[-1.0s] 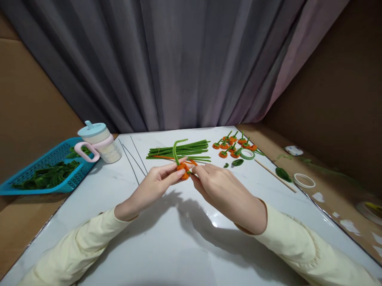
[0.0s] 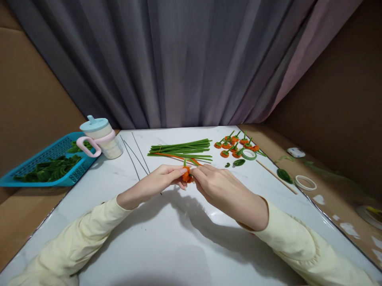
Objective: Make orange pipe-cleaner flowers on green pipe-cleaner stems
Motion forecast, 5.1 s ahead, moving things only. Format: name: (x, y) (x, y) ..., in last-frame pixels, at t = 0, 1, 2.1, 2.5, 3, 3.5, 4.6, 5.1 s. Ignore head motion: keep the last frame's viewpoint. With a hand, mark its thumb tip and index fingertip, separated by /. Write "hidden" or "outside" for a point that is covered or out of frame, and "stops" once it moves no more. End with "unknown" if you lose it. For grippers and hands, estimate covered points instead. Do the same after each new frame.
orange pipe-cleaner flower with green stem: (187, 175) (186, 172) (188, 174) (188, 167) (188, 166) (189, 182) (190, 190) (188, 190)
left hand: (191, 169)/(190, 184) (191, 175)/(195, 181) (191, 180)/(194, 170) (192, 176)/(192, 161) (183, 174)/(186, 171) (187, 187)/(188, 184) (189, 188)/(187, 188) (187, 191)/(189, 189)
right hand: (200, 180)/(197, 184) (197, 179)/(194, 178) (196, 175)/(192, 175) (195, 163)/(196, 173) (192, 167)/(187, 164) (190, 180)/(187, 188) (190, 195)/(186, 186) (191, 189)/(188, 187)

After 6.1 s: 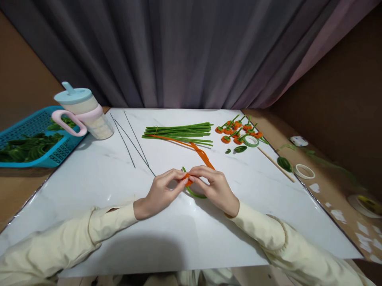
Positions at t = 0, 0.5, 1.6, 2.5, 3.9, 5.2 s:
left hand: (187, 180)/(187, 181) (188, 179)/(190, 171) (190, 179)/(189, 183) (189, 181)/(185, 192) (181, 185)/(191, 186) (177, 182)/(185, 186)
right hand: (191, 177)/(186, 180) (192, 175)/(190, 175) (202, 172)/(198, 176) (199, 177)/(195, 178) (194, 180)/(193, 181) (198, 181)/(196, 185)

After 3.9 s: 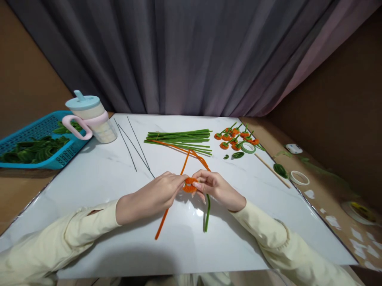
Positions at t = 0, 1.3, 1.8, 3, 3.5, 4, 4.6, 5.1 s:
orange pipe-cleaner flower with green stem: (190, 185) (191, 188) (189, 182) (178, 173) (175, 175) (181, 169) (183, 175) (183, 173)
left hand: (181, 188)/(190, 189) (177, 184)/(184, 189) (170, 182)/(184, 183) (176, 174)/(185, 177) (171, 176)/(179, 177) (175, 170)/(182, 171) (179, 176)/(182, 182) (182, 179)/(183, 175)
right hand: (193, 183)/(193, 184) (196, 184)/(195, 188) (206, 177)/(211, 186) (193, 168)/(199, 178) (194, 174)/(199, 185) (190, 172)/(201, 182) (186, 179)/(192, 189) (194, 169)/(199, 181)

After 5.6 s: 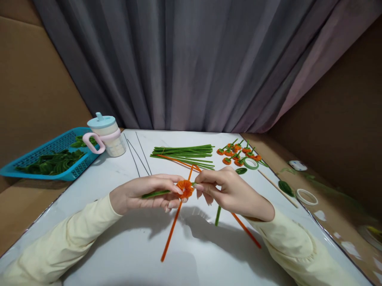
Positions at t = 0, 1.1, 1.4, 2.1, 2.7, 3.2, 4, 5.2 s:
orange pipe-cleaner flower with green stem: (184, 188) (185, 194) (184, 211) (188, 194) (181, 198) (184, 191) (191, 212) (187, 211)
left hand: (188, 192)/(188, 192) (193, 200)/(183, 200) (193, 223)/(185, 217) (183, 193)/(184, 179) (179, 199)/(181, 205) (179, 190)/(182, 198) (185, 214)/(185, 216) (182, 208)/(185, 216)
right hand: (198, 185)/(199, 195) (197, 198)/(194, 204) (214, 212)/(207, 221) (212, 194)/(203, 207) (209, 206)/(202, 214) (203, 201)/(195, 204) (203, 217)/(197, 222) (198, 222)/(194, 216)

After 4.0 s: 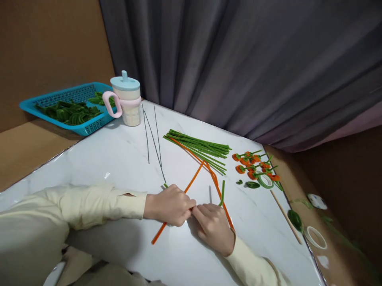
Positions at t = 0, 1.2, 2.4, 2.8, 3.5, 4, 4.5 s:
orange pipe-cleaner flower with green stem: (191, 208) (187, 205) (186, 199) (188, 200) (189, 205) (193, 199) (192, 201)
left hand: (185, 208)/(184, 210) (184, 202)/(184, 210) (186, 201)/(187, 207) (188, 203)/(188, 210) (197, 203)/(192, 203) (196, 207)/(195, 202) (184, 203)/(194, 203)
right hand: (202, 218)/(195, 220) (195, 219)/(192, 212) (200, 214)/(195, 208) (199, 214)/(194, 209) (193, 210)/(193, 205) (199, 205)/(195, 202) (199, 205)/(197, 206)

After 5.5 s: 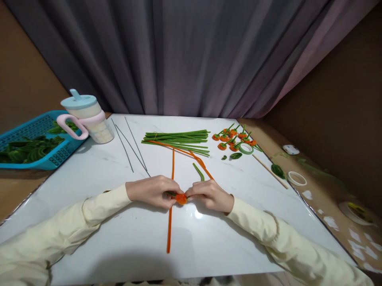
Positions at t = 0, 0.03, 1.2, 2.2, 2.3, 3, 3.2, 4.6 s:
orange pipe-cleaner flower with green stem: (181, 199) (181, 199) (180, 192) (188, 186) (188, 186) (181, 196) (178, 198) (176, 201)
left hand: (172, 199)/(183, 200) (172, 199)/(183, 199) (175, 194)/(184, 191) (182, 173)/(189, 175) (183, 176)/(188, 177) (183, 199)/(184, 206) (177, 199)/(180, 207) (175, 197)/(172, 206)
right hand: (190, 195)/(184, 201) (191, 195)/(184, 201) (195, 195)/(185, 196) (186, 192)/(184, 184) (185, 193)/(184, 184) (178, 210)/(182, 192) (183, 204)/(181, 198) (192, 204)/(184, 206)

